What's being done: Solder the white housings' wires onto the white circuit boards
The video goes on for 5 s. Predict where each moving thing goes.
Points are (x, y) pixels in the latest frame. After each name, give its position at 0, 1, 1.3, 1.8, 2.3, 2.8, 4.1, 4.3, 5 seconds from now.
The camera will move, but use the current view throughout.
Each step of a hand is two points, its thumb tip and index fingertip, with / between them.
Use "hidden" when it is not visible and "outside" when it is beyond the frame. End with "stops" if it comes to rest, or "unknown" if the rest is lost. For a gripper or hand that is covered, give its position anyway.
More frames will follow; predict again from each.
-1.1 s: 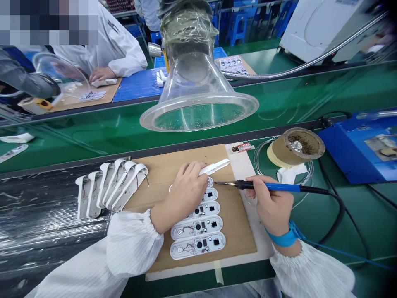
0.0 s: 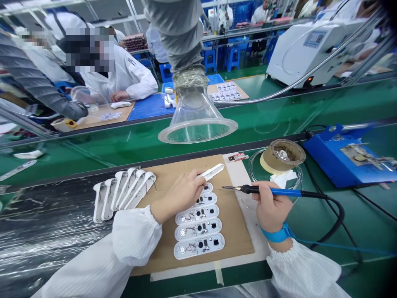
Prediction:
blue soldering iron: (268, 191) (268, 190) (273, 188) (272, 188) (250, 183) (251, 184) (267, 197) (263, 197) (258, 196)
white plastic housing with wires: (210, 173) (115, 149) stops
white plastic housing with wires: (141, 190) (138, 197) (175, 180) (188, 174) (217, 192) (221, 190) (211, 179) stops
left hand: (202, 185)/(205, 188) (152, 180)/(156, 184) (161, 172)/(164, 174) (182, 175)/(183, 173) (209, 186)/(214, 187) (212, 189)/(215, 192) (207, 194)/(211, 198) stops
right hand: (261, 183)/(252, 185) (262, 184)/(255, 185) (267, 181)/(258, 181) (265, 179)/(256, 179) (241, 180)/(238, 171) (238, 180)/(238, 173) (256, 193)/(249, 193) (252, 193)/(246, 193) (248, 192)/(243, 193)

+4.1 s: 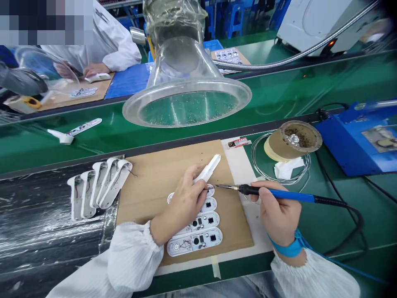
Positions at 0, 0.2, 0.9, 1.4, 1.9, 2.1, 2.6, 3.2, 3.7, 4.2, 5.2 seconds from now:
blue soldering iron: (273, 193) (269, 193) (263, 191) (263, 191) (268, 191) (271, 192) (276, 192) (275, 195) (270, 195) stops
right hand: (260, 188)/(252, 187) (255, 187)/(248, 187) (251, 186)/(245, 187) (250, 186)/(245, 187) (255, 185)/(249, 185) (258, 186)/(251, 185) (262, 186)/(255, 185) (261, 190)/(254, 189) (256, 189)/(250, 189) (252, 188)/(245, 188) (255, 188)/(249, 188)

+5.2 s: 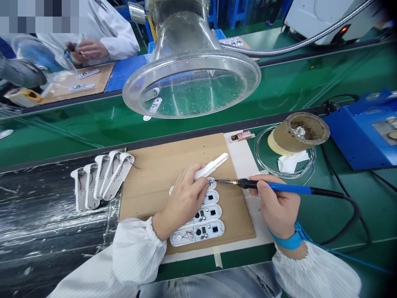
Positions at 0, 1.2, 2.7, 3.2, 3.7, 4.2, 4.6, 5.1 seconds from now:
blue soldering iron: (270, 186) (283, 187) (283, 187) (266, 187) (269, 187) (273, 187) (269, 188) (267, 188)
right hand: (258, 181)/(252, 181) (272, 180)/(262, 178) (270, 180)/(260, 179) (254, 182)/(248, 182) (257, 181)/(250, 182) (260, 181)/(253, 181) (256, 182)/(249, 183) (255, 182)/(248, 183)

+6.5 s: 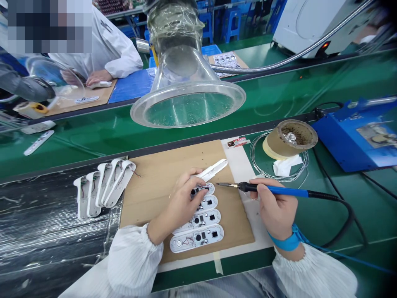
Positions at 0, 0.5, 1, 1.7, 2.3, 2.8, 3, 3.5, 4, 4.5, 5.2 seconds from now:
blue soldering iron: (269, 190) (264, 191) (262, 191) (276, 192) (276, 191) (277, 190) (277, 190) (256, 177) (256, 178) (283, 188) (273, 205)
white plastic housing with wires: (210, 171) (211, 172) (211, 173) (213, 172) (119, 125) (77, 132) stops
white oval circuit board: (202, 190) (202, 190) (202, 190) (202, 190) (166, 150) (94, 117) stops
white plastic housing with wires: (120, 184) (120, 184) (120, 184) (120, 184) (120, 184) (106, 198) (135, 188) (217, 188) (224, 191) (216, 185) (211, 184)
left hand: (203, 188)/(205, 189) (204, 188)/(206, 193) (205, 188)/(206, 194) (204, 188)/(206, 193) (153, 148)/(156, 138) (135, 172)/(132, 177) (140, 165)/(139, 169) (198, 182)/(200, 186) (211, 193)/(214, 199) (202, 197)/(207, 203) (204, 198)/(207, 203)

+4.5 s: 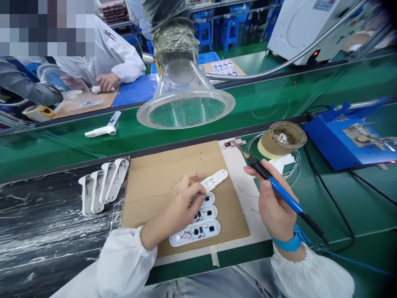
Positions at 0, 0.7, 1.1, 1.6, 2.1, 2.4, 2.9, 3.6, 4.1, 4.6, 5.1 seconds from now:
blue soldering iron: (273, 182) (265, 199) (264, 199) (261, 198) (263, 198) (261, 198) (261, 198) (270, 200) (276, 205) (274, 208) (268, 209)
right hand: (261, 181)/(262, 162) (252, 191)/(245, 194) (250, 192)/(244, 195) (248, 191)/(242, 195) (250, 191)/(243, 194) (248, 191)/(241, 193) (248, 192)/(242, 194) (258, 193)/(251, 194) (263, 197)/(256, 197) (259, 200)/(252, 201) (254, 202)/(247, 203)

